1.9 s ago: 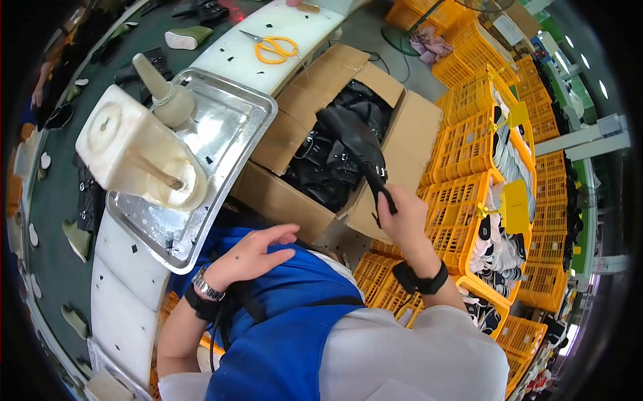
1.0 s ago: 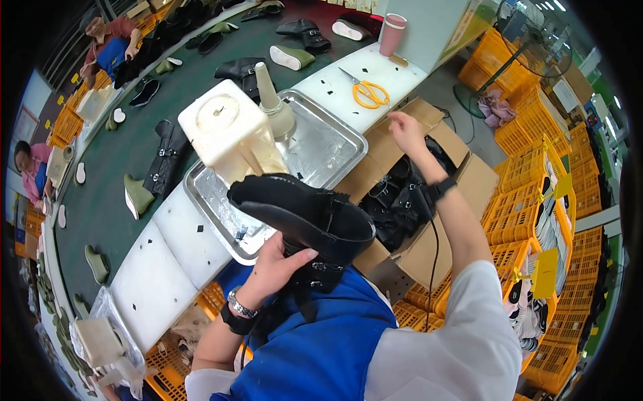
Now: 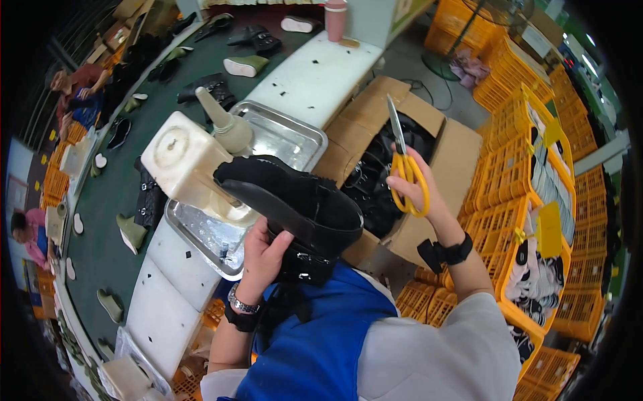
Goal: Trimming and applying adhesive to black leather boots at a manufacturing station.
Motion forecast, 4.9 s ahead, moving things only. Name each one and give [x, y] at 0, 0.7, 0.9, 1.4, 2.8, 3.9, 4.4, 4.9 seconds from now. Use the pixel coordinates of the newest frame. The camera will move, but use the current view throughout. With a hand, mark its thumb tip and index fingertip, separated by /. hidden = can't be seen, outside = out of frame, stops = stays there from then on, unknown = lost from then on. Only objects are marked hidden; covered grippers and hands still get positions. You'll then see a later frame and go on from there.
black leather boot upper with buckles: [296, 216] [298, 223] [299, 222] [300, 221] [303, 224] [164, 317] stops
black leather boot upper with buckles: hidden hidden hidden hidden hidden hidden [413, 122] [350, 178]
yellow-handled scissors: [404, 165] [388, 213] [387, 210] [381, 218] [411, 194] [430, 161] [452, 198] [362, 272]
left hand: [289, 230]/[291, 221] [293, 241]/[292, 228] [296, 241]/[294, 227] [298, 242]/[294, 229] [299, 242]/[298, 230] [129, 297]/[121, 283] [346, 176]/[347, 174] [362, 204]/[366, 187]
right hand: [391, 185]/[394, 149] [397, 216]/[385, 200] [394, 217]/[387, 197] [379, 227]/[380, 207] [399, 195]/[407, 173] [438, 156]/[438, 149] [450, 181]/[463, 168] [367, 267]/[358, 261]

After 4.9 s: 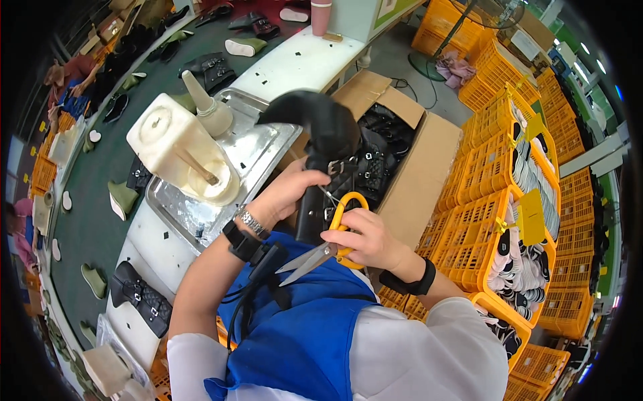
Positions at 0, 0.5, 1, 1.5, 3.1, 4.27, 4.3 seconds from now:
black leather boot upper with buckles: [321, 155] [320, 217] [323, 189] [350, 219] [249, 216] [253, 229] [253, 229]
yellow-handled scissors: [332, 246] [435, 167] [456, 73] [448, 77] [373, 172] [336, 223] [335, 223]
left hand: [333, 179]/[338, 166] [318, 248]/[324, 216] [329, 182]/[334, 180] [339, 240]/[348, 209] [230, 228]/[235, 196] [238, 238]/[245, 210] [238, 238]/[245, 210]
right hand: [339, 245]/[328, 236] [450, 167]/[432, 142] [468, 55]/[455, 44] [449, 62]/[439, 52] [369, 186]/[367, 155] [358, 234]/[338, 214] [357, 235]/[338, 215]

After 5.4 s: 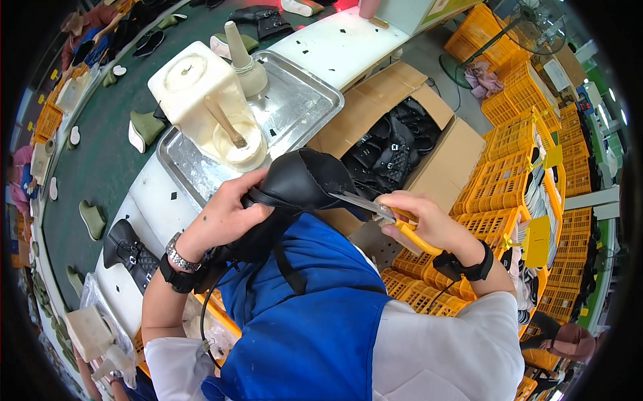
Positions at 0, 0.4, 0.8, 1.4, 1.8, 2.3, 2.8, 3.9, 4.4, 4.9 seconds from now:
black leather boot upper with buckles: [131, 255] [131, 255] [131, 255] [131, 255] [131, 255] [129, 252] [134, 212] [134, 229] [169, 224] [185, 215]
black leather boot upper with buckles: [288, 198] [290, 198] [273, 191] [77, 290] [109, 293] [115, 293] stops
yellow-handled scissors: [390, 218] [385, 219] [413, 142] [350, 60] [343, 58] stops
wooden glue brush: [225, 122] [225, 122] [225, 122] [225, 122] [225, 122] [225, 122] [225, 122] [249, 115] [267, 111] [209, 109]
left hand: [268, 208]/[278, 174] [268, 210]/[279, 174] [237, 213]/[243, 172] [92, 306]/[73, 309] [127, 288]/[99, 290] [147, 245]/[117, 243] [191, 259]/[127, 230] [141, 284]/[136, 241] [157, 272]/[178, 231] [165, 265]/[197, 226]
right hand: [384, 230]/[375, 202] [378, 232]/[372, 207] [400, 153]/[406, 133] [351, 66]/[352, 50] [354, 68]/[353, 58] [272, 150]/[264, 142] [166, 271]/[144, 251] [237, 117]/[246, 116] [259, 106]/[267, 105] [208, 93]/[200, 105]

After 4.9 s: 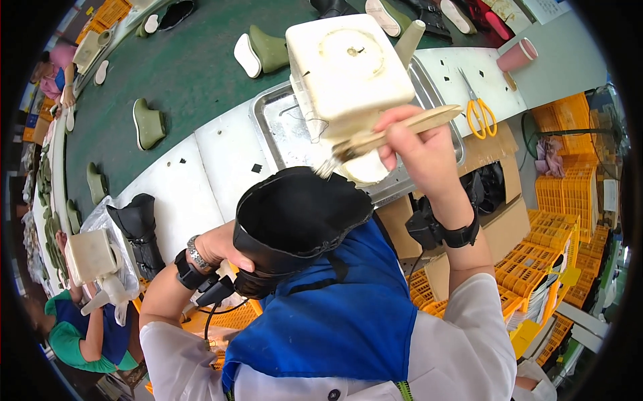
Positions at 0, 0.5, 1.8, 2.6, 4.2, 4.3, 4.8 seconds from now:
black leather boot upper with buckles: [293, 226] [278, 224] [284, 203] [263, 177] [232, 147] [230, 152] [235, 146]
wooden glue brush: [387, 135] [387, 164] [378, 128] [376, 143] [333, 194] [333, 199] [363, 175]
left hand: [249, 272]/[287, 225] [234, 284]/[270, 225] [277, 262]/[252, 182] [269, 227]/[235, 169] [240, 186]/[216, 172] [233, 182]/[220, 176] [238, 192]/[209, 160]
right hand: [395, 117]/[372, 119] [365, 166]/[365, 162] [366, 121]/[364, 122] [360, 140]/[358, 139] [319, 197]/[320, 197] [317, 206]/[317, 208] [342, 179]/[339, 175]

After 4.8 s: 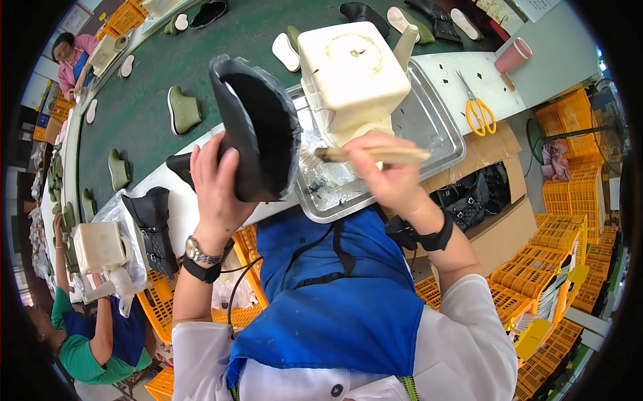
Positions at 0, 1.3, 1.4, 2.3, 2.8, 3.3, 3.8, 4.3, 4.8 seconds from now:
black leather boot upper with buckles: [251, 135] [295, 224] [292, 223] [288, 220] [290, 221] [271, 201] [273, 189] [256, 143] [248, 40]
wooden glue brush: [366, 155] [341, 149] [346, 157] [366, 156] [356, 145] [397, 136] [403, 103] [423, 106] [455, 150]
left hand: [252, 179]/[229, 143] [245, 217]/[298, 205] [244, 217]/[297, 206] [242, 222]/[287, 202] [244, 226]/[290, 205] [230, 255]/[259, 184] [247, 262]/[250, 170] [246, 203]/[224, 148] [256, 67]/[230, 22]
right hand: [348, 159]/[344, 156] [325, 159]/[319, 148] [332, 165]/[327, 156] [355, 164]/[353, 159] [333, 154]/[333, 150] [388, 134]/[382, 138] [406, 91]/[390, 96] [423, 96]/[411, 98] [464, 145]/[454, 145]

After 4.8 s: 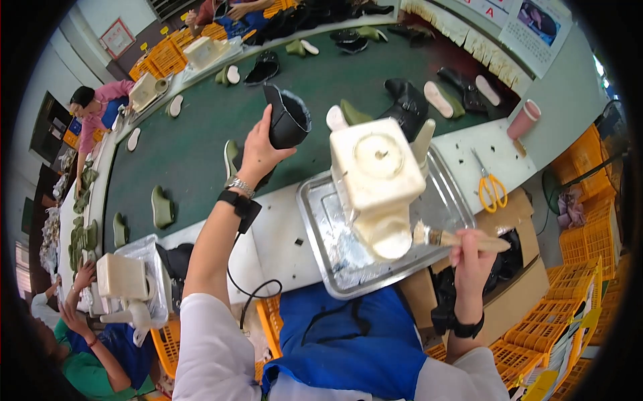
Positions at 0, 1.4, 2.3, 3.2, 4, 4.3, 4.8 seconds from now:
black leather boot upper with buckles: [284, 122] [307, 153] stops
black leather boot upper with buckles: [175, 268] [180, 263] [286, 271] [329, 295] [328, 282] [325, 278] [320, 271]
wooden glue brush: [460, 240] [444, 242] [412, 236] [410, 250] [406, 217] [403, 229] [396, 221]
left hand: [291, 150]/[268, 104] [194, 271]/[158, 257] [275, 307]/[275, 268] [303, 330]/[316, 269] [296, 310]/[294, 272] [299, 306]/[293, 268] [296, 298]/[288, 262]
right hand: [468, 235]/[459, 235] [445, 234]/[437, 234] [404, 237]/[406, 235] [389, 254]/[391, 252] [392, 222]/[392, 221] [393, 223]/[392, 226] [385, 218]/[383, 216]

